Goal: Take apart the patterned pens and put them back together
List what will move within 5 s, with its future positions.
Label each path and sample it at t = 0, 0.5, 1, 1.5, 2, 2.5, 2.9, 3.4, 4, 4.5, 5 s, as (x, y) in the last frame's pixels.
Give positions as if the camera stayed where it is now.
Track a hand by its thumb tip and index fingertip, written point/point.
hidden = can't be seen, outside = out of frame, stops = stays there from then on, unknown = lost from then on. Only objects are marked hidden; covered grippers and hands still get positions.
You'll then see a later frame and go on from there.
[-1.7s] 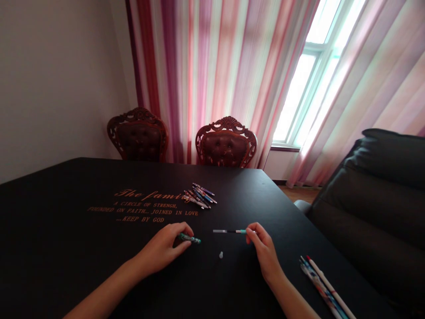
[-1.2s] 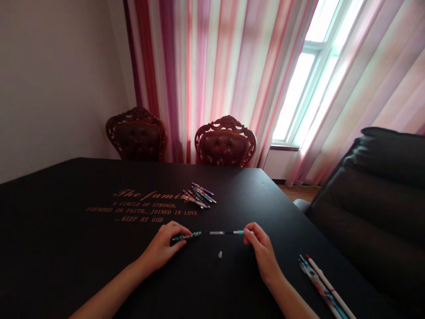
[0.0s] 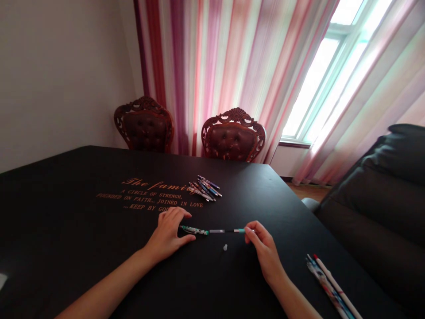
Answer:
black ink refill: (224, 231) (218, 233) (216, 234) (214, 237) stops
teal rubber pen grip: (242, 230) (235, 233) (237, 232) (241, 228) (218, 245) (215, 250) (212, 250) (209, 255) (205, 242) (205, 246) (205, 246)
white pen front tube: (236, 230) (230, 233) (232, 231) (236, 228) (219, 245) (217, 251) (217, 252) (218, 255) (243, 224) (232, 243) (234, 240)
left hand: (193, 237)/(191, 218) (203, 244)/(201, 234) (198, 237)/(200, 239) (196, 238)/(198, 237) (207, 247)/(207, 246) (207, 252)/(205, 254) (205, 247)/(208, 251) (212, 263)/(208, 254) (200, 245)/(201, 242) (185, 217)/(190, 216) (189, 228)/(191, 221)
right hand: (247, 228)/(247, 235) (241, 230)/(241, 238) (244, 228)/(242, 234) (247, 227)/(245, 228) (226, 247)/(224, 243) (222, 252)/(220, 251) (221, 256)/(220, 256) (214, 258)/(213, 256) (249, 227)/(248, 230) (238, 238)/(239, 241) (253, 223)/(249, 230)

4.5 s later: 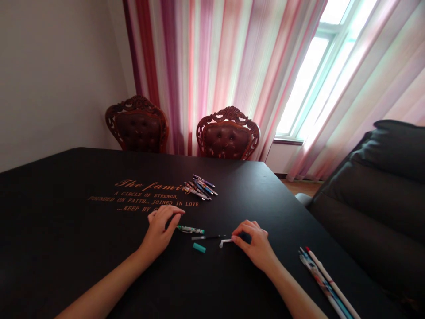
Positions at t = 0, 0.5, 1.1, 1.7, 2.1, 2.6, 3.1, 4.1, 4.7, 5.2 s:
teal patterned pen barrel: (191, 229) (191, 230) (183, 216) (187, 225) (195, 223) stops
teal rubber pen grip: (199, 248) (199, 248) (199, 248) (199, 248) (199, 248) (200, 236) (201, 235) (206, 242) (211, 249) (234, 221)
white pen front tube: (227, 240) (229, 238) (229, 238) (229, 238) (231, 234) (224, 227) (216, 235) (214, 243) (203, 247) (227, 217)
left hand: (180, 217)/(185, 215) (185, 228)/(186, 221) (179, 216)/(182, 219) (182, 227)/(183, 224) (191, 235)/(196, 230) (194, 236)/(198, 237) (197, 235)/(198, 234) (204, 244)/(203, 242) (208, 249)/(207, 249) (192, 233)/(194, 231)
right hand: (233, 235)/(234, 238) (248, 220)/(244, 227) (247, 221)/(243, 228) (239, 237)/(237, 234) (239, 234)/(239, 235) (236, 231)/(236, 234) (230, 239)/(228, 240) (224, 245)/(222, 247) (219, 250)/(218, 252) (241, 225)/(239, 228)

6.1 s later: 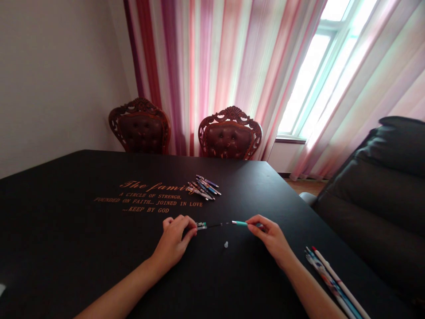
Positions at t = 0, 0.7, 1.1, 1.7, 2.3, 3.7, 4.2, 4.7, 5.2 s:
teal patterned pen barrel: (201, 224) (201, 224) (201, 224) (201, 224) (195, 224) (203, 231) (203, 232) (207, 237) (205, 231)
black ink refill: (212, 226) (212, 228) (213, 229) (214, 234) (226, 218) hidden hidden hidden hidden
teal rubber pen grip: (242, 224) (238, 226) (235, 230) (228, 235) (240, 222) (229, 233) (229, 233) (231, 238) (228, 233)
white pen front tube: (235, 222) (232, 226) (228, 230) (220, 235) (232, 220) hidden hidden hidden hidden
left hand: (195, 231)/(196, 233) (195, 230)/(196, 232) (195, 231)/(197, 233) (202, 237)/(202, 237) (189, 226)/(191, 223) (201, 234)/(201, 232) (202, 235)/(202, 235) (205, 238)/(203, 238) (203, 234)/(202, 233)
right hand: (248, 226)/(246, 226) (247, 228)/(245, 227) (244, 230)/(243, 231) (236, 235)/(235, 237) (246, 225)/(244, 226) (238, 233)/(239, 235) (239, 232)/(238, 236) (239, 232)/(243, 251) (237, 234)/(238, 241)

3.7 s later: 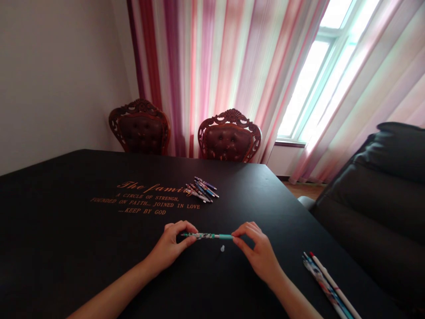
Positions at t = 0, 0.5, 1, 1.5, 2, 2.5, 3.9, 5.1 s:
teal rubber pen grip: (226, 237) (226, 237) (227, 242) (225, 237) (224, 241) (222, 238) (216, 225) (218, 226)
white pen front tube: hidden hidden hidden hidden hidden (230, 239) (225, 223) (226, 224)
small silver pen tip cone: (222, 248) (222, 248) (222, 248) (222, 248) (222, 248) (222, 248) hidden (234, 237)
left hand: (197, 237)/(197, 235) (198, 239)/(198, 238) (200, 242)/(199, 241) (199, 237)/(198, 236) (199, 239)/(199, 237) (198, 238)/(198, 236) (194, 230)/(194, 228) (195, 230)/(193, 227)
right hand: (235, 237)/(235, 239) (235, 236)/(235, 240) (236, 236)/(239, 256) (234, 238)/(234, 245) (232, 240)/(234, 249) (231, 241)/(232, 244) (228, 244)/(226, 244) (235, 235)/(231, 232)

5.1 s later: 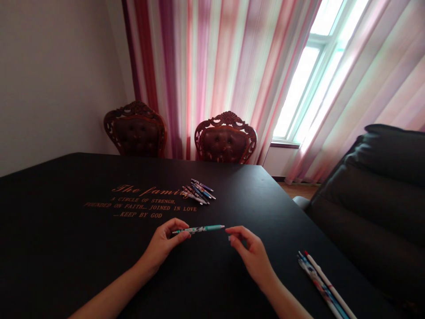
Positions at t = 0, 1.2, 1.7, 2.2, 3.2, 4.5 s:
teal patterned pen barrel: (190, 230) (195, 233) (195, 233) (190, 231) (191, 232) (269, 206)
teal rubber pen grip: (214, 228) (218, 237) (217, 237) (214, 233) (216, 236) (299, 226)
left hand: (191, 232)/(189, 229) (183, 220)/(196, 229) (183, 220)/(194, 228) (187, 229)/(192, 227) (189, 231)/(194, 229) (192, 232)/(199, 227)
right hand: (231, 236)/(227, 234) (225, 238)/(225, 241) (224, 240)/(224, 242) (233, 234)/(229, 232) (229, 240)/(226, 239) (313, 239)/(307, 237)

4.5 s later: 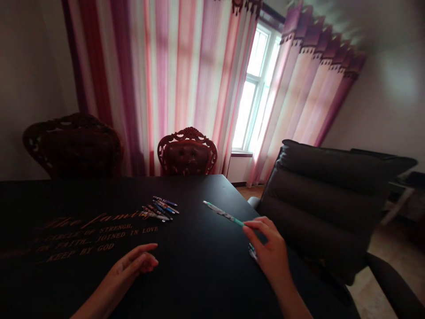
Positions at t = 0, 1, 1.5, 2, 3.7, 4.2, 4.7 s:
teal patterned pen barrel: (220, 211) (265, 258) (262, 252) stops
teal rubber pen grip: (239, 222) (282, 276) (279, 276) hidden hidden hidden hidden
left hand: (147, 254)/(157, 246) (154, 258)/(159, 250) (153, 258)/(160, 251) (152, 268)/(161, 260) (151, 262)/(148, 268) (151, 257)/(150, 271) (151, 258)/(150, 264)
right hand: (246, 229)/(244, 229) (289, 282)/(286, 284) (288, 284)/(285, 283) (232, 255)/(231, 249) unknown

